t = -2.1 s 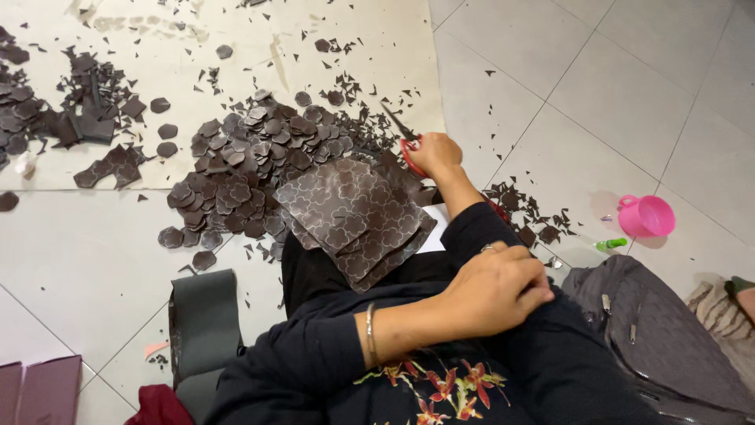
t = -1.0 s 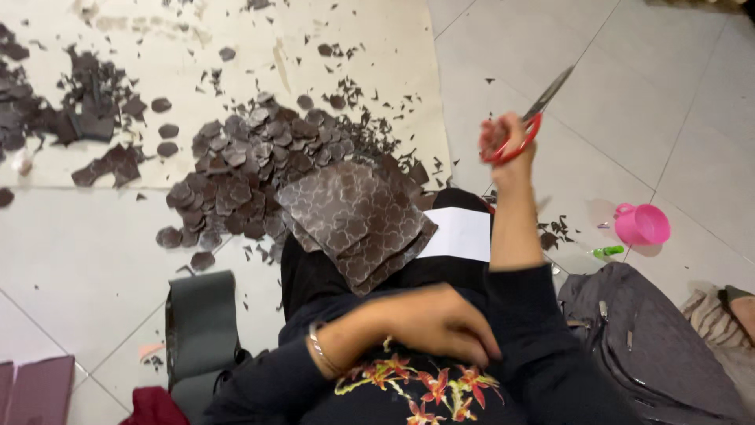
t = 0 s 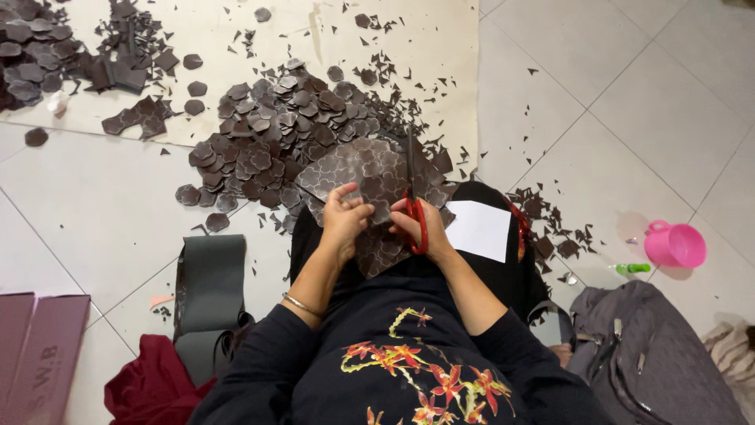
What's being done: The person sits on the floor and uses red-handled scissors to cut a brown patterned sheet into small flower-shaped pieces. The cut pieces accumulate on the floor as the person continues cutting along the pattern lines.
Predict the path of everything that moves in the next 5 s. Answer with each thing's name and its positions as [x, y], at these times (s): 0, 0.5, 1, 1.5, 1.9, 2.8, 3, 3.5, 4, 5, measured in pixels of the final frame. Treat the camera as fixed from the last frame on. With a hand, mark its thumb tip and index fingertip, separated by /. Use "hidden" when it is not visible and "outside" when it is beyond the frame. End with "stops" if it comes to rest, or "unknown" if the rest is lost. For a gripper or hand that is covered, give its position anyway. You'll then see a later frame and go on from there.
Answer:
red-handled scissors: [412, 201] [431, 192] [404, 212] [411, 221] [415, 246] [430, 259] [432, 259] [435, 261] [434, 256] [435, 255]
small brown patterned piece: [382, 203] [385, 202] [347, 172] [358, 160] [388, 178] [404, 197] [406, 197] [407, 198] [404, 203] [401, 205]
left hand: [376, 204]/[360, 182] [388, 212]/[386, 203] [345, 179]/[346, 177] [355, 175]/[355, 169] [383, 196]/[379, 193] [401, 219]/[390, 196] [401, 218]/[391, 195] [400, 221]/[391, 198] stops
right hand: [391, 211]/[391, 206] [400, 203]/[405, 194] [387, 222]/[384, 207] [398, 227]/[386, 226] [417, 280]/[391, 244] [446, 299]/[400, 262] [450, 299]/[404, 264] [459, 301]/[408, 270] [460, 301]/[424, 280] [457, 298]/[439, 280]

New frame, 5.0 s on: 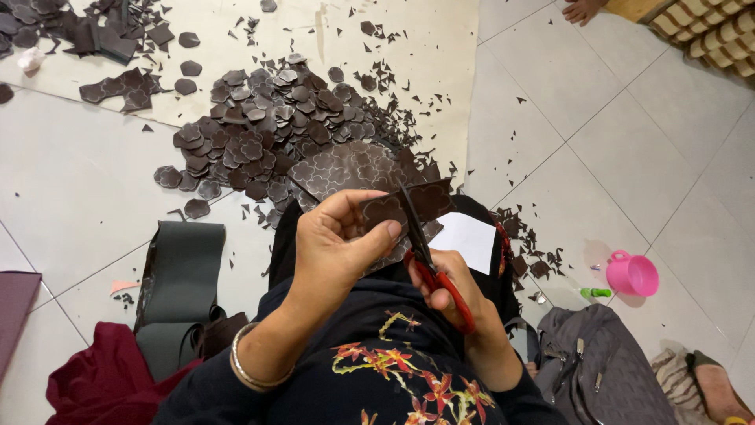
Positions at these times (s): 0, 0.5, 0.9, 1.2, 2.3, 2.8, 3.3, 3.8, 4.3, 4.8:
red-handled scissors: [426, 260] [429, 260] [431, 260] [427, 260] [437, 249] [441, 265] [436, 271] [436, 271] [438, 242] [458, 203]
small brown patterned piece: [401, 207] [385, 208] [382, 204] [385, 209] [380, 216] [376, 238] [378, 241] [374, 242] [358, 217] [399, 212]
left hand: [394, 225]/[389, 200] [386, 222]/[386, 201] [384, 219]/[385, 210] [389, 226]/[391, 217] [383, 227]/[390, 226] [383, 243]/[368, 252] [378, 249]/[374, 252] [372, 249]/[369, 247] [366, 223]/[363, 226] [397, 219]/[400, 210]
right hand: [447, 303]/[425, 286] [445, 297]/[429, 287] [448, 298]/[419, 284] [455, 301]/[403, 276] [469, 297]/[421, 276] [470, 309]/[419, 277] [472, 311]/[416, 289] [478, 308]/[430, 298] [468, 276]/[429, 271] [422, 220]/[418, 217]

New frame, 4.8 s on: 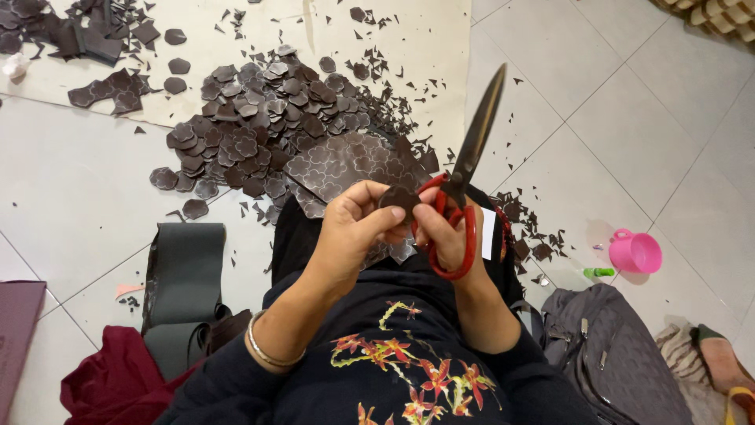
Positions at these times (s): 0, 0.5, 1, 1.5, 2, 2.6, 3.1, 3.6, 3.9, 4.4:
red-handled scissors: [458, 189] [424, 231] [417, 243] [419, 243] [427, 214] [422, 205] [415, 205] [423, 203] [418, 206] [416, 202]
small brown patterned piece: [399, 202] [373, 193] [377, 199] [378, 199] [362, 167] [273, 164] hidden hidden hidden hidden
left hand: [397, 208]/[399, 200] [381, 199]/[379, 189] [385, 202]/[384, 193] [386, 201]/[384, 190] [352, 171]/[359, 166] [261, 149]/[275, 153] [248, 132]/[218, 139] [391, 260]/[395, 211] [388, 251]/[394, 208] [388, 249]/[392, 219]
right hand: [422, 208]/[418, 205] [433, 264]/[395, 227] [434, 278]/[387, 244] [445, 277]/[399, 260] [454, 242]/[404, 244] [442, 186]/[402, 216] [434, 185]/[398, 218] [440, 179]/[407, 210] [432, 175]/[398, 208] [400, 187]/[390, 213]

